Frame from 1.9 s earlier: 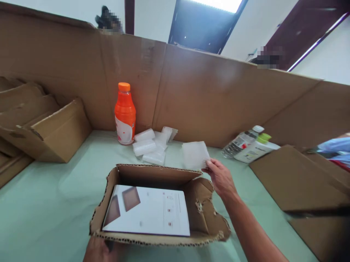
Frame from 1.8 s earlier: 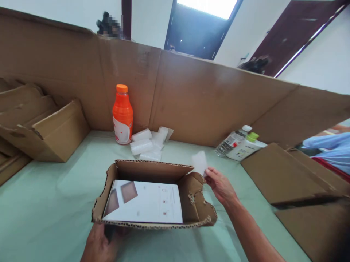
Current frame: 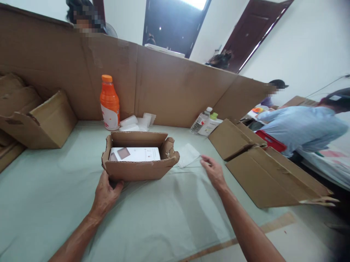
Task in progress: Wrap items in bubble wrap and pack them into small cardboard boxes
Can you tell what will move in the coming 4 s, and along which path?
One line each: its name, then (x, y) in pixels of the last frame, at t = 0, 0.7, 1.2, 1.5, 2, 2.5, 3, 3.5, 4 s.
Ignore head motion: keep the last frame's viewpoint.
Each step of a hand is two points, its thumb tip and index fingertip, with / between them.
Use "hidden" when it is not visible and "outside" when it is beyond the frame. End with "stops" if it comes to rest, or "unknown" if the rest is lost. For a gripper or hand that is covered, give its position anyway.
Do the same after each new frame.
small cardboard box with white carton inside: (139, 159) (137, 158) (142, 158) (143, 144) (143, 144) (143, 144) (114, 144) (103, 146) (105, 146)
bubble wrap sheet: (187, 155) (176, 186) (170, 198) (170, 198) (172, 195) stops
bubble wrap sheet: (143, 124) (143, 124) (143, 124) (143, 124) (143, 124) (143, 124) (143, 124) (143, 124) (165, 123)
left hand: (121, 179)/(114, 173) (121, 179)/(114, 172) (118, 177)/(115, 169) (123, 177)/(114, 160) (119, 182)/(120, 172) (121, 181)/(115, 162) (96, 166)/(78, 158) (92, 167)/(78, 160) (92, 166)/(79, 160)
right hand: (200, 160)/(199, 156) (173, 204)/(167, 203) (161, 173)/(161, 170) (166, 159)/(165, 153) (181, 182)/(180, 173) (170, 169)/(171, 158) (141, 163)/(138, 149) (149, 132)/(147, 129) (173, 119)/(171, 116)

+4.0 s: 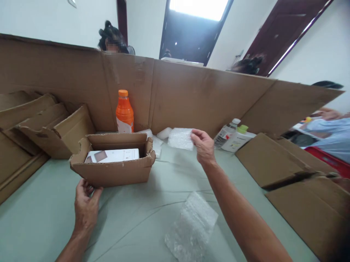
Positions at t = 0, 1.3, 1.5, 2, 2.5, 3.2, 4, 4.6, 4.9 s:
small cardboard box with white carton inside: (115, 162) (134, 159) stops
bubble wrap sheet: (191, 228) (191, 228) (191, 228) (190, 232) (187, 261) (218, 242) (229, 206) (217, 190) (218, 193)
bubble wrap sheet: (181, 138) (219, 199) (209, 194) (210, 175) stops
left hand: (100, 182)/(89, 174) (110, 195)/(106, 182) (151, 240)/(155, 222) (167, 254)/(174, 261) outside outside (223, 205)/(226, 208) (220, 199)/(223, 189) (212, 200)/(216, 192)
right hand: (190, 134)/(188, 130) (231, 202)/(227, 194) (211, 202)/(205, 190) (216, 221)/(209, 212) (196, 227)/(191, 222) (222, 191)/(210, 187) (242, 200)/(230, 185) (218, 182)/(218, 182) (230, 198)/(225, 189)

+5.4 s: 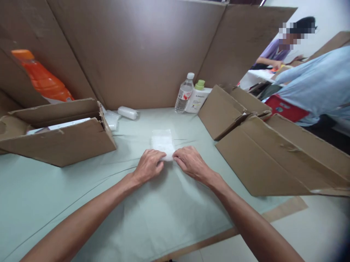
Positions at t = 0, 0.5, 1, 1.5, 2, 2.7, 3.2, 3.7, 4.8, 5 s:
small cardboard box with white carton inside: (63, 135) (63, 135) (63, 135) (63, 135) (63, 135) (77, 132) (68, 156) (68, 155) (67, 158) (70, 153)
bubble wrap sheet: (168, 156) (158, 177) (156, 203) (159, 194) (144, 205) (133, 185) (68, 137) (96, 147) (86, 139) (86, 139)
bubble wrap sheet: (162, 144) (157, 161) (157, 191) (160, 194) (145, 204) (134, 185) (77, 136) (99, 146) (86, 139) (86, 139)
left hand: (161, 164)/(166, 158) (152, 173)/(156, 161) (145, 198)/(154, 184) (148, 182)/(151, 172) (136, 199)/(136, 174) (32, 140)/(43, 131) outside/(21, 189) (0, 190)/(22, 188) (18, 201)/(3, 183) (40, 187)/(37, 171)
right hand: (177, 157)/(173, 160) (169, 186)/(160, 180) (165, 201)/(158, 194) (164, 188)/(166, 182) (151, 199)/(153, 182) (140, 181)/(143, 176) (81, 128)/(89, 117) (96, 141)/(95, 141) (111, 167)/(114, 151) (112, 159)/(115, 157)

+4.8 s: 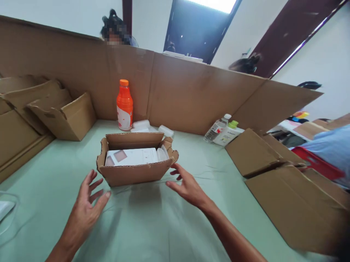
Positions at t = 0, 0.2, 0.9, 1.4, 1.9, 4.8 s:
small cardboard box with white carton inside: (136, 161) (139, 157) (226, 179) (237, 165) (246, 156) (240, 152)
left hand: (107, 185)/(93, 167) (121, 179)/(112, 164) (200, 177)/(193, 159) (222, 171)/(212, 153) (230, 167)/(229, 153) (49, 186)/outside
right hand: (169, 178)/(169, 165) (166, 171)/(167, 170) (237, 217)/(241, 205) (239, 197)/(247, 184) (236, 184)/(239, 175) (174, 193)/(171, 181)

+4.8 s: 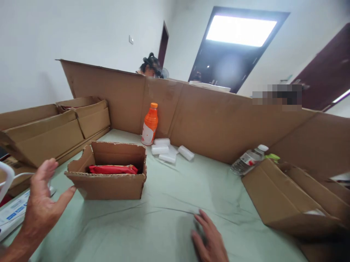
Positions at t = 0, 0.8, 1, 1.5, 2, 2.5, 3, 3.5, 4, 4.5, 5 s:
small cardboard box with red packets inside: (110, 172) (147, 167) (147, 166) (146, 163) (148, 163) (163, 167) stops
bubble wrap sheet: (186, 153) (186, 153) (186, 153) (187, 155) (208, 167) (208, 167) (208, 166) (200, 202) (187, 260) outside outside
left hand: (82, 183)/(56, 157) (134, 183)/(125, 168) (131, 185)/(124, 175) (130, 181)/(124, 177) (126, 178)/(122, 171) (139, 187)/(133, 173) (137, 184)/(130, 173) (132, 188)/(123, 170) outside outside outside
right hand: (189, 228)/(186, 212) (169, 197)/(168, 179) (177, 183)/(173, 175) (187, 157)/(187, 157) (188, 174)/(189, 165) (180, 191)/(179, 179) (200, 176)/(198, 175) (211, 228)/(204, 225) outside (218, 221)/(211, 208) (205, 246)/(196, 233)

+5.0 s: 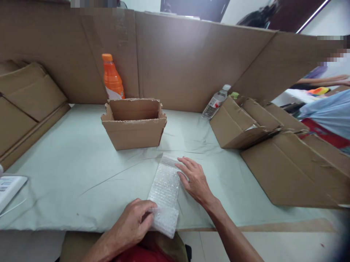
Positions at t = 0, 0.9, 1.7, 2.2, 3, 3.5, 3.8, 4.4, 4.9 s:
small cardboard box with red packets inside: (135, 125) (135, 125) (135, 125) (135, 125) (135, 125) (138, 123) (135, 133) (130, 150) (129, 147)
bubble wrap sheet: (165, 194) (169, 177) (162, 175) (164, 181) (156, 196) (170, 171) (197, 142) (112, 140) (115, 141)
left hand: (150, 215)/(157, 215) (159, 179)/(162, 164) (151, 189)/(154, 174) (152, 180)/(157, 170) (152, 196)/(153, 173) (116, 125)/(123, 118) (106, 145)/(115, 145) (93, 173)/(105, 172) (93, 170)/(103, 170)
right hand: (179, 171)/(172, 166) (170, 203)/(163, 196) (172, 194)/(165, 189) (172, 197)/(168, 188) (164, 201)/(159, 190) (177, 174)/(176, 174) (195, 150)/(202, 138) (131, 142)/(130, 145) (129, 142)/(128, 143)

